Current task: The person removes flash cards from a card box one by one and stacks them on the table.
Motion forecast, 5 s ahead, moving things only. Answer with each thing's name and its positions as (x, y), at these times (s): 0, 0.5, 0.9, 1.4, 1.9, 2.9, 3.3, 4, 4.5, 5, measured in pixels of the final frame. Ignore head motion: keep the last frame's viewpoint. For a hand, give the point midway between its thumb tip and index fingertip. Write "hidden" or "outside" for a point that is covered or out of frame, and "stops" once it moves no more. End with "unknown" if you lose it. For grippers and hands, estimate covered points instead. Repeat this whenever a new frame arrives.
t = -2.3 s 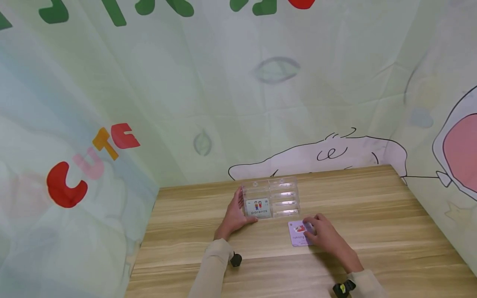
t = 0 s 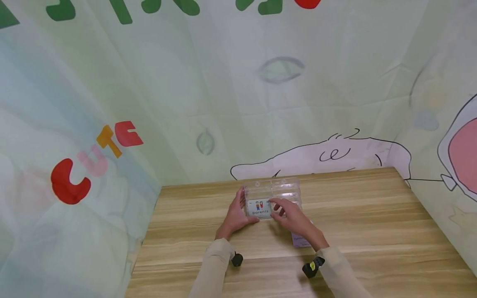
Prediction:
pale blue "parents" flash card: (259, 209) (259, 209) (259, 209) (259, 209) (259, 209) (259, 210) (265, 207) (284, 210) (299, 217) (303, 229)
right hand: (260, 207) (259, 206) (259, 206) (258, 207) (258, 207) (257, 210) (260, 206) (277, 206) (293, 211) (299, 220)

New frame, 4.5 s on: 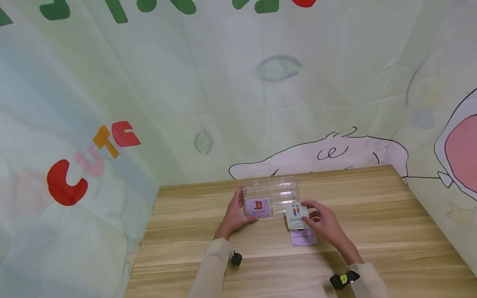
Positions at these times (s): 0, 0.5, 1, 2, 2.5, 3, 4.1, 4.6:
pale blue "parents" flash card: (297, 216) (301, 228) (302, 231) stops
right hand: (292, 210) (297, 219) (297, 223) (297, 225) (297, 226) (297, 226) (265, 206) (257, 205)

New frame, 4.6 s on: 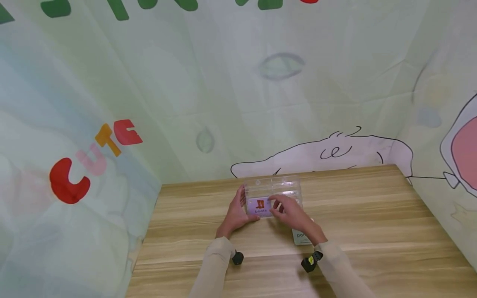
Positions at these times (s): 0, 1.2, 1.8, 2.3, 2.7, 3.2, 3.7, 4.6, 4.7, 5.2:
purple "boots" flash card: (259, 207) (259, 208) (259, 208) (266, 205) (277, 208) (295, 216) (305, 227) (304, 231) stops
right hand: (259, 204) (258, 207) (255, 207) (260, 201) (269, 202) (287, 209) (299, 218) (297, 223) stops

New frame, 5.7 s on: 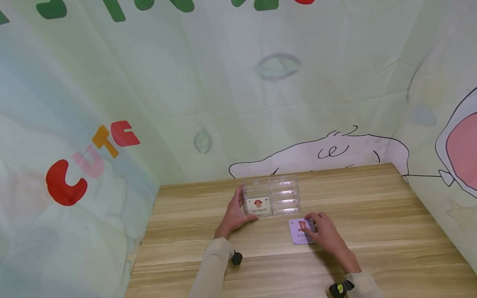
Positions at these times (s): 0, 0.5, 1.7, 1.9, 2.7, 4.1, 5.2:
cream "tongue" flash card: (258, 206) (258, 206) (258, 206) (258, 206) (257, 207) (256, 208) (274, 205)
right hand: (294, 223) (294, 221) (264, 205) (260, 203) (258, 204) (252, 208) (268, 201)

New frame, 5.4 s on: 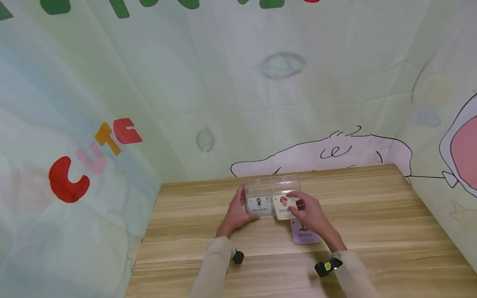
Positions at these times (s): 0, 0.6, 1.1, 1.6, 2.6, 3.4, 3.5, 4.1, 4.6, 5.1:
cream "tongue" flash card: (285, 207) (305, 224) (304, 229) (304, 229) (303, 231) stops
right hand: (278, 201) (298, 215) (298, 220) (297, 221) (296, 224) (295, 226) (295, 226) (296, 226) (289, 217) (271, 208)

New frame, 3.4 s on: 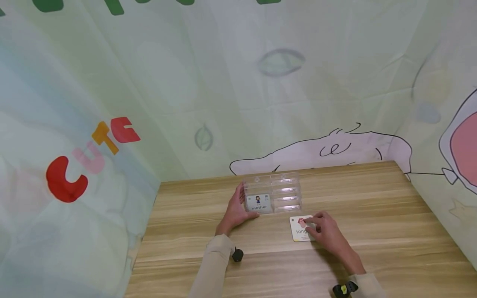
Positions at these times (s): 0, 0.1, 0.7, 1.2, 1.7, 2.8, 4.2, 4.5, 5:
pale blue "mother" flash card: (258, 203) (258, 203) (258, 203) (258, 203) (258, 203) (258, 205) (275, 200) (283, 201) (301, 213)
right hand: (295, 224) (295, 224) (295, 224) (289, 215) (270, 206) (254, 206) (267, 197) (276, 197) (295, 207)

